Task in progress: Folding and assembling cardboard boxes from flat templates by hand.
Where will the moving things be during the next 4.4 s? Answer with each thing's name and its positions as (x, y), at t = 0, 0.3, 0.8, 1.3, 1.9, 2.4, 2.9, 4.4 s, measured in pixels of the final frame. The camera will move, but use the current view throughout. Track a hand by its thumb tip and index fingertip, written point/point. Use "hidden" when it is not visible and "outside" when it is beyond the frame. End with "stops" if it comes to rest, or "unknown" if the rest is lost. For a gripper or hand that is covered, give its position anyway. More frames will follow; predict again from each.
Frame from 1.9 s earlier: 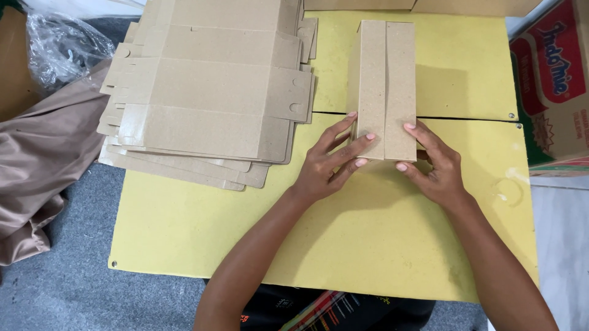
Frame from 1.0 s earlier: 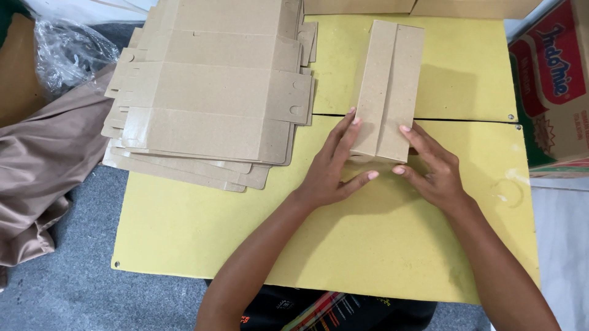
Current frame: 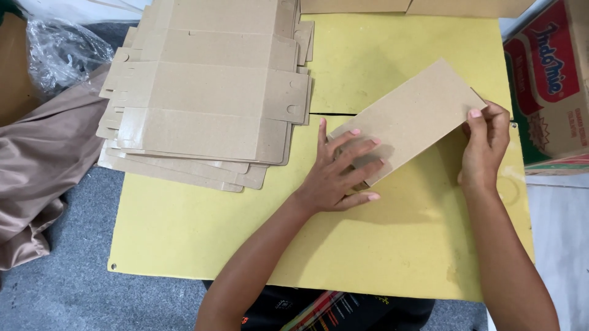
assembled brown cardboard box: (407, 121) (413, 120) (397, 112) (396, 110) (399, 116) (393, 125) (394, 122) (403, 120)
left hand: (379, 197)/(382, 166) (366, 173)/(365, 129) (338, 144)/(320, 129) (322, 133)/(321, 130) (317, 139)/(319, 140) (338, 142)/(310, 121) (354, 147)/(357, 141) (341, 156)/(322, 99)
right hand: (475, 113)/(479, 114) (474, 119)/(479, 114) (474, 120)/(479, 138) (477, 115)/(480, 133) (489, 122)/(479, 145) (479, 120)/(477, 144) (439, 138)/(441, 129) (493, 117)/(482, 93)

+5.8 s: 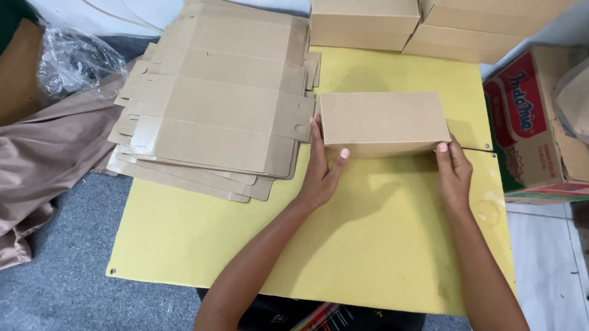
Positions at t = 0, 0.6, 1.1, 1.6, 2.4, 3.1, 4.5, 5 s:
assembled brown cardboard box: (383, 123) (407, 101) outside outside outside outside stops
left hand: (346, 151)/(314, 120) (336, 133)/(317, 109) (316, 46)/(291, 27) (334, 18)/outside (336, 37)/outside (305, 157)/(308, 145) (268, 161)/(269, 155) (270, 156)/(273, 151)
right hand: (444, 145)/(448, 128) (456, 141)/(452, 131) (450, 62)/(452, 45) (413, 26)/outside (389, 39)/(407, 1) (329, 141)/(327, 134) (286, 163)/(283, 158) (299, 128)/(311, 93)

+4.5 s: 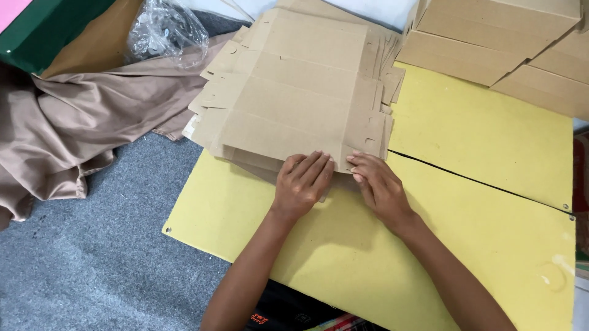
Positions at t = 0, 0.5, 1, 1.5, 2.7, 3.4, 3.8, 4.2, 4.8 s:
flat cardboard box template: (299, 95) (300, 95) (315, 95) (322, 124) (400, 159) (429, 153) (513, 131) (579, 150) (578, 167)
left hand: (332, 167)/(336, 162) (339, 164)/(344, 160) (333, 158)/(330, 134) (332, 203)/(338, 194) (317, 199)/(343, 180) (369, 175)/(364, 139) (402, 156)/(395, 117) (422, 169)/(414, 139) (476, 151)/(452, 135)
right hand: (353, 175)/(350, 169) (368, 142)/(388, 110) (377, 154)/(391, 123) (383, 193)/(396, 165) (479, 206)/(494, 189) (431, 238)/(418, 200) (531, 217)/(516, 219) outside outside

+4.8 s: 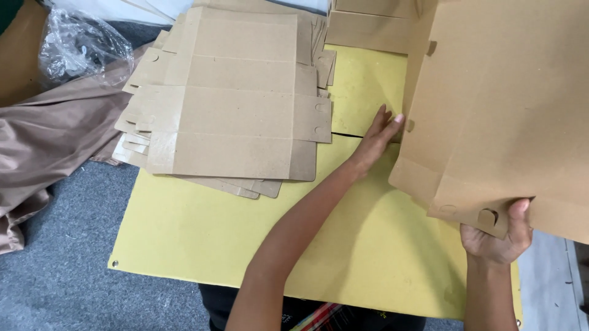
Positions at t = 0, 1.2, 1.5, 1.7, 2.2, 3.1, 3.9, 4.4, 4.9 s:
flat cardboard box template: (492, 115) (380, 145) (385, 142) (388, 141) (389, 144) (400, 143) stops
left hand: (400, 116)/(383, 106) (305, 148)/(290, 136) (304, 145)/(289, 111) (355, 173)/(354, 139) (350, 182)/(352, 161) (301, 193)/(303, 174) (306, 175)/(298, 153) (300, 164)/(298, 159) (297, 167)/(297, 163)
right hand: (525, 200)/(523, 165) (452, 204)/(443, 201) (505, 203)/(534, 184) (430, 180)/(438, 150) (377, 186)/(381, 160) (344, 202)/(333, 185) (326, 202)/(327, 184) (321, 213)/(319, 178) (311, 208)/(311, 176)

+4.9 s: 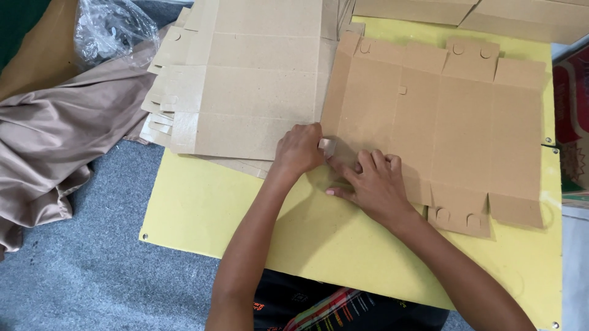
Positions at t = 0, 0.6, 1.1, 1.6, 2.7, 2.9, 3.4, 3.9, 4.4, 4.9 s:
left hand: (318, 151)/(317, 147) (331, 166)/(338, 158) (347, 167)/(350, 150) (360, 164)/(347, 148) (372, 169)/(369, 160) (374, 169)/(375, 161) (366, 160)/(375, 163) (382, 173)/(405, 160) (392, 176)/(401, 173) (399, 171)/(400, 161)
right hand: (330, 194)/(331, 161) (374, 195)/(365, 163) (372, 166)/(386, 140) (378, 170)/(388, 144) (388, 174)/(391, 139) (388, 174)/(391, 143) (422, 216)/(408, 174) (422, 166)/(427, 144) (418, 172)/(420, 149) (418, 179)/(419, 152)

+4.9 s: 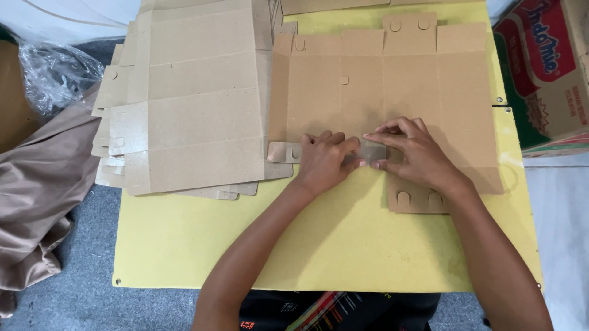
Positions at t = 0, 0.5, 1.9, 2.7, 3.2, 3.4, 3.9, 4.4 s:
flat cardboard box template: (381, 112) (381, 110) (365, 104) (355, 105) (353, 104) (354, 103) (355, 102) (348, 104)
left hand: (356, 164)/(355, 154) (363, 163)/(361, 135) (354, 158)/(360, 163) (377, 161)/(386, 143) (379, 162)/(368, 127) (375, 162)/(370, 122) (378, 162)/(361, 123) (367, 165)/(353, 125)
right hand: (373, 169)/(370, 141) (384, 162)/(373, 139) (412, 212)/(411, 180) (408, 150)/(418, 118) (410, 159)/(418, 117) (414, 163)/(420, 117) (409, 161)/(428, 117) (408, 165)/(417, 115)

